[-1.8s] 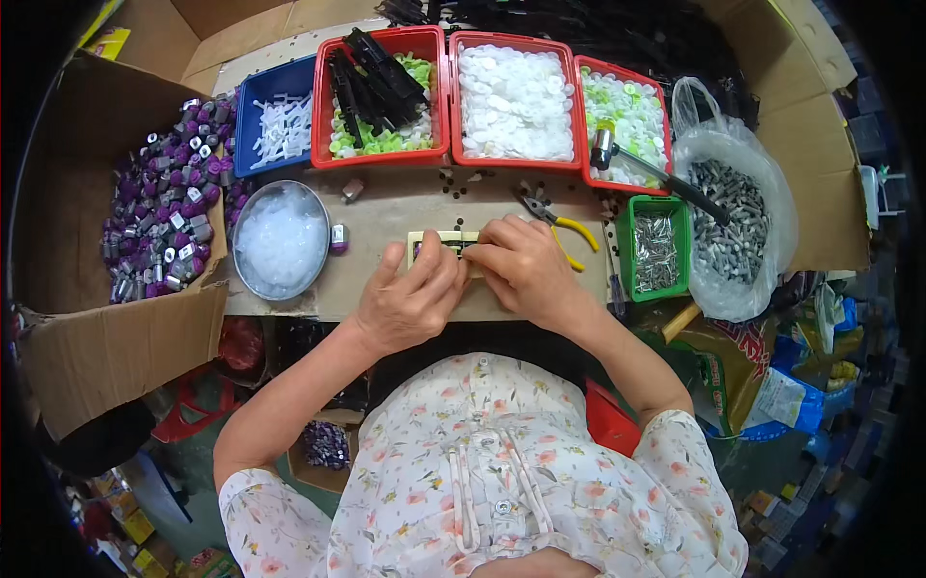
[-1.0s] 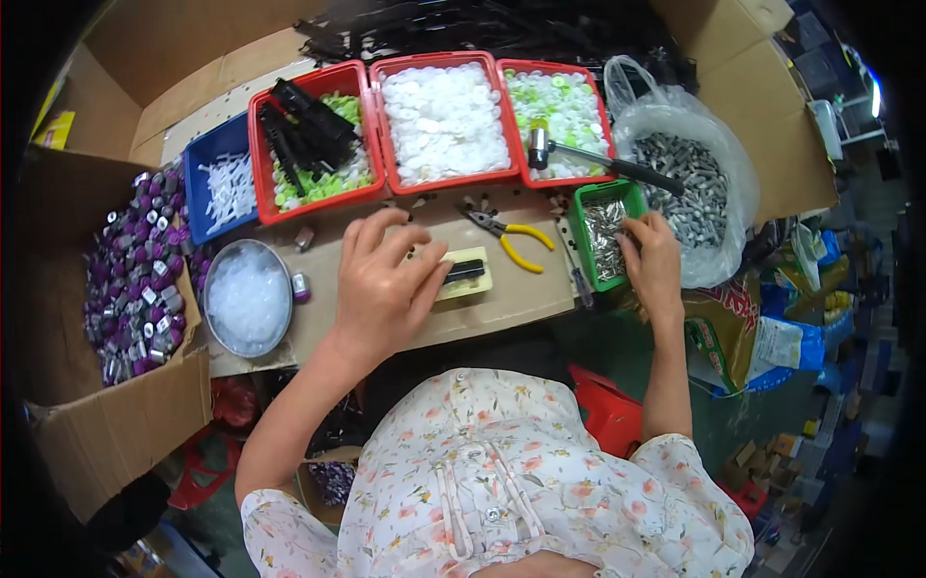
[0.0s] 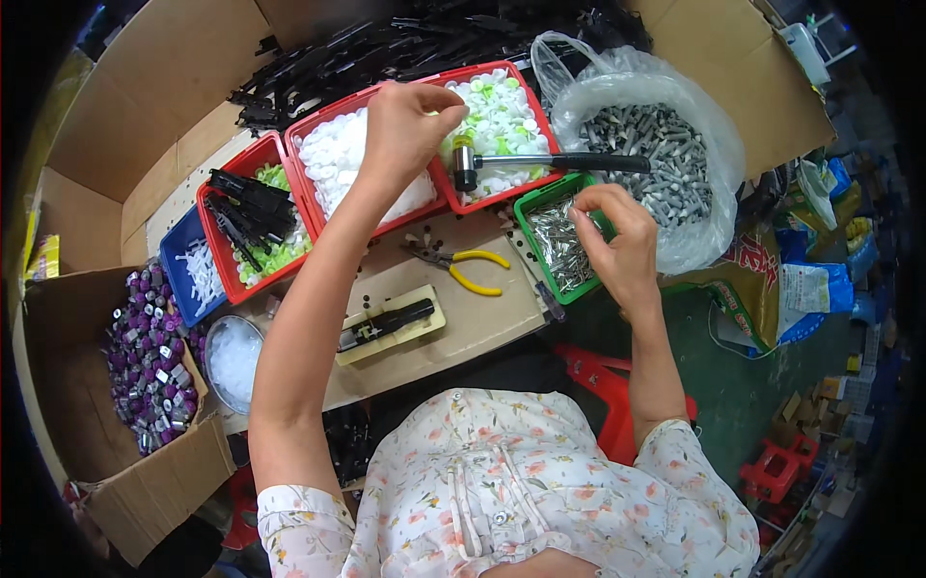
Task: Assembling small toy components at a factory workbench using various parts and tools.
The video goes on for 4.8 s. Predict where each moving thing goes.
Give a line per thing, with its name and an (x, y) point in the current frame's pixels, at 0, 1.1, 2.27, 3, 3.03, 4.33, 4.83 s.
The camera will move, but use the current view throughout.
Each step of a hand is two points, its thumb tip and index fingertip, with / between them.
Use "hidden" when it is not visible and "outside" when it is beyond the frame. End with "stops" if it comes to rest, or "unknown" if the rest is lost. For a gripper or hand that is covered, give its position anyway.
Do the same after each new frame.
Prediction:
white plastic gear: hidden (447, 264) (442, 296) (411, 313) (411, 313) (392, 323) hidden
thin metal axle pin: (573, 207) (447, 258) (446, 293) (415, 312) (415, 312) hidden hidden
left hand: (459, 111)/(455, 106) (427, 268)/(447, 252) (434, 311)/(432, 289) (419, 328)/(404, 302) (419, 329)/(403, 303) (405, 346)/(396, 331) (395, 348)/(388, 335)
right hand: (579, 213)/(583, 206) (458, 257)/(456, 250) (450, 293)/(450, 286) (427, 316)/(423, 303) (426, 317)/(422, 305) (406, 320)/(401, 312) (405, 333)/(390, 316)

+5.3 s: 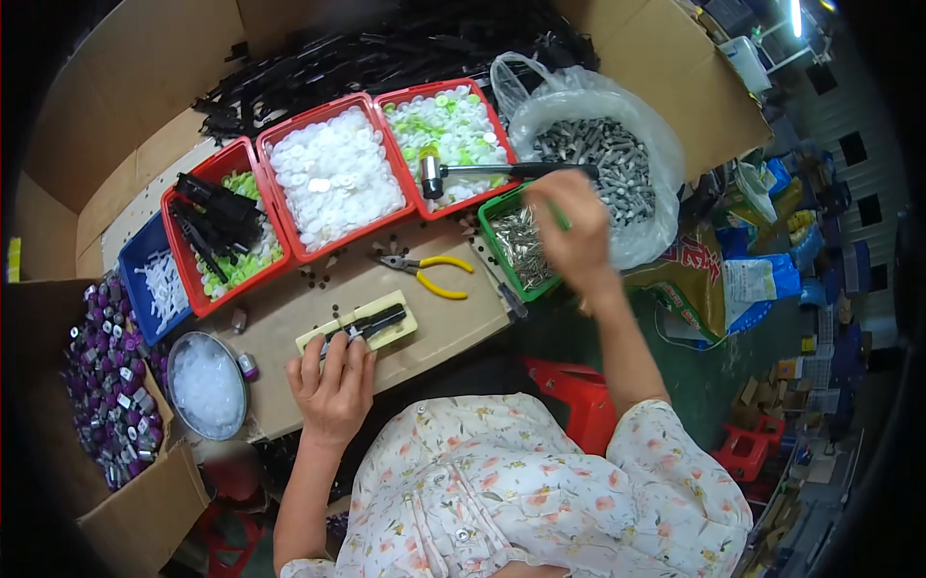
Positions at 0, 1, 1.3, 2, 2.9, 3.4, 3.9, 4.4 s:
small white plastic rod: hidden (155, 292) (157, 316) (168, 378) (198, 371) (301, 340) (329, 328) (347, 323)
gray plastic plunger piece: hidden hidden hidden hidden (402, 271) (335, 328) (349, 320) (374, 316)
left hand: (364, 356)/(355, 343) (163, 288)/(159, 280) (176, 270)/(171, 261) (169, 384)/(167, 374) (199, 378)/(196, 364) (291, 349)/(290, 332) (322, 334)/(321, 319) (344, 339)/(338, 320)
right hand: (535, 203)/(531, 193) (621, 129)/(620, 121) (635, 132)/(633, 129) (593, 132)/(579, 110) (426, 269)/(413, 254) (360, 326)/(349, 312) (378, 330)/(356, 298) (406, 326)/(391, 299)

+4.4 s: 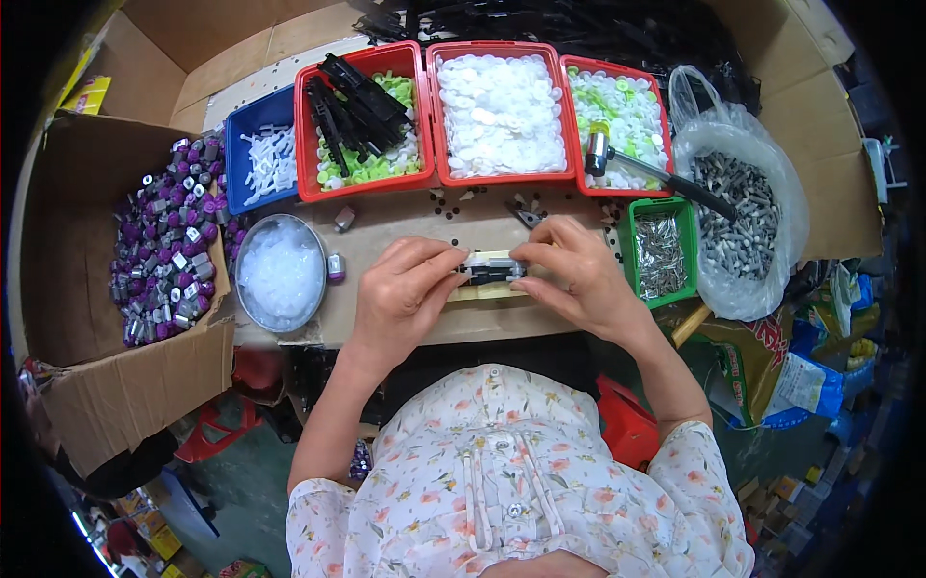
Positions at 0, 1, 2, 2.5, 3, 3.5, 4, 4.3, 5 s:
black plastic housing cover: hidden hidden hidden (571, 111) (483, 264) (463, 275) (469, 273) stops
left hand: (456, 277)/(459, 256) (473, 283)/(479, 270) (477, 291)/(479, 269) (453, 236)/(451, 196) (442, 261)/(439, 231) (378, 268)/(368, 241) (461, 295)/(463, 270) (464, 295)/(472, 273) (463, 295)/(471, 270)
right hand: (522, 287)/(519, 256) (521, 285)/(520, 262) (603, 39)/(590, 28) (559, 140)/(560, 93) (506, 284)/(504, 242) (485, 289)/(482, 260) (487, 289)/(482, 259) (616, 199)/(613, 175) (657, 196)/(655, 174)

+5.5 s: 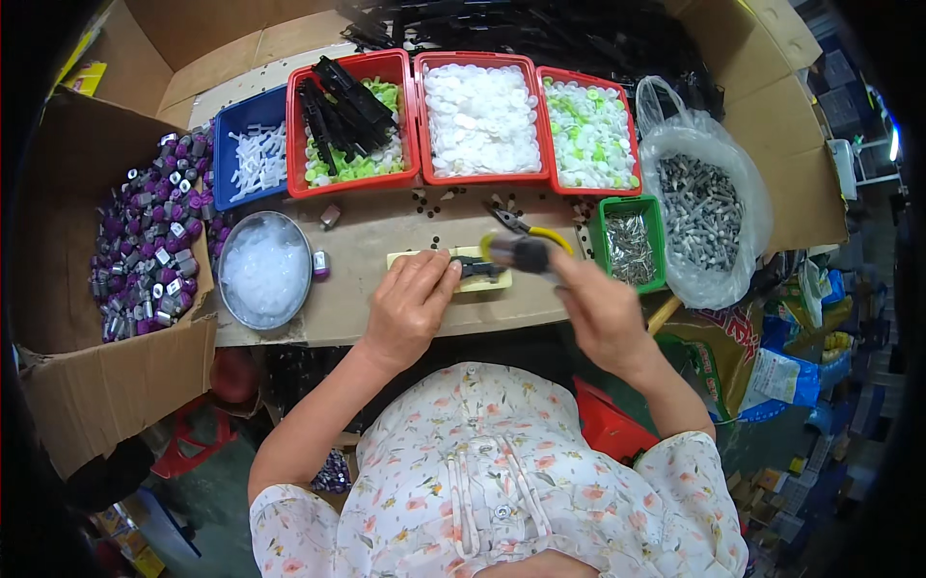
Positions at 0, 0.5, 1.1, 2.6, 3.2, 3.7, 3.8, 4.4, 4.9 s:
small mallet with black handle: (567, 283) (565, 286) (570, 290) (560, 267) (486, 280) (533, 265) (547, 296) (580, 288) (632, 173)
left hand: (445, 289)/(454, 263) (445, 290)/(452, 265) (443, 290)/(452, 263) (459, 304)/(462, 283) (458, 307)/(461, 285) (439, 294)/(444, 272) (439, 294)/(445, 272) (447, 290)/(453, 268) (462, 283)/(466, 254)
right hand: (555, 290)/(544, 246) (548, 298)/(537, 254) (551, 295)/(540, 256) (532, 276)/(525, 228) (487, 287)/(470, 248) (532, 284)/(519, 249) (530, 294)/(527, 259) (564, 292)/(562, 260) (612, 159)/(618, 145)

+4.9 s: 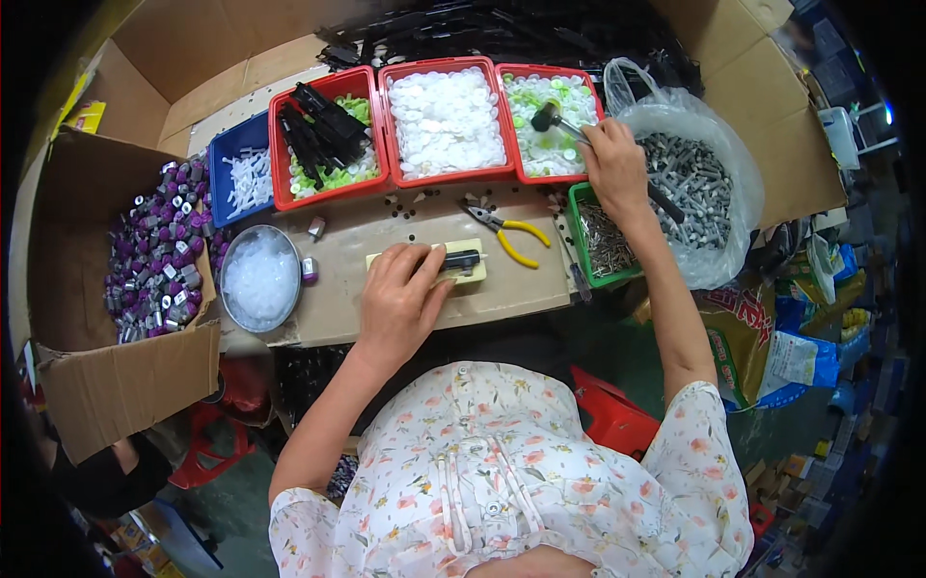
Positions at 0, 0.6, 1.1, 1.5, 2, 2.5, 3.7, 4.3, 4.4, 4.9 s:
yellow-handled pliers: (506, 231) (506, 232) (494, 243) (499, 266) (497, 298) (500, 238) (487, 227) stops
black plastic toy housing: (440, 263) (384, 242) (403, 263) (412, 270) (398, 331) hidden hidden hidden hidden hidden
black plastic housing cover: (440, 260) (383, 239) (401, 260) (410, 267) (396, 328) hidden hidden hidden hidden hidden
black plastic toy housing: hidden hidden hidden hidden hidden hidden (447, 229) (424, 269) stops
small purple-capped motor: (317, 227) (317, 227) (317, 227) (317, 227) (317, 227) (317, 227) (317, 227) (350, 239) (356, 241) (389, 252)
left hand: (440, 280)/(439, 252) (378, 219)/(391, 197) (429, 272)/(423, 239) (439, 276)/(442, 260) (405, 312)/(438, 340) (340, 392)/(333, 384) (442, 270)/(446, 269) (324, 237)/(321, 221) (329, 234)/(329, 213) (389, 258)/(387, 245)
right hand: (583, 146)/(587, 132) (522, 261)/(523, 244) (524, 267)/(509, 251) (516, 279)/(513, 275) (520, 300)/(513, 297) (522, 261)/(511, 242) (457, 265)/(449, 246) (462, 287)/(444, 268) (462, 291)/(443, 269) (411, 277)/(404, 248)

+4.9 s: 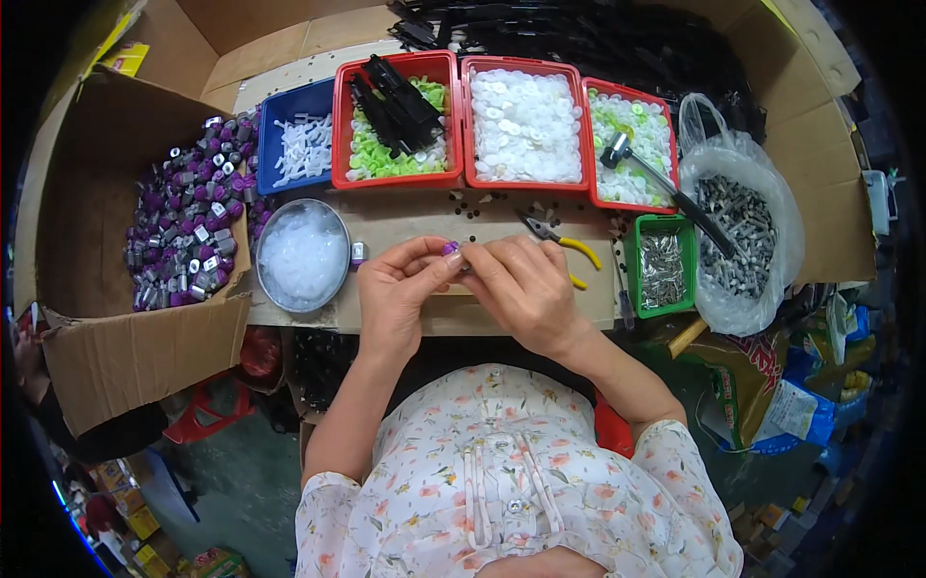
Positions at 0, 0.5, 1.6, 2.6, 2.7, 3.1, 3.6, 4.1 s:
small purple-capped motor: (454, 253) (443, 271) (444, 271) (444, 271) (444, 271) (444, 271) hidden hidden
green plastic gear: hidden hidden hidden hidden hidden (401, 147) (473, 244) (475, 261)
thin metal axle pin: hidden hidden hidden hidden hidden (646, 244) (484, 244) (483, 261)
left hand: (451, 258)/(449, 243) (416, 269)/(410, 263) (405, 166)/(406, 160) (393, 155)/(393, 153) (390, 158)/(390, 155) (397, 153)/(391, 148) (464, 252)/(454, 227) (467, 272)/(463, 251)
right hand: (471, 280)/(472, 252) (461, 284)/(460, 264) (664, 263)/(666, 254) (659, 251)/(663, 248) (659, 251)/(663, 247) (650, 250)/(654, 243) (501, 251)/(498, 238) (501, 268)/(496, 260)

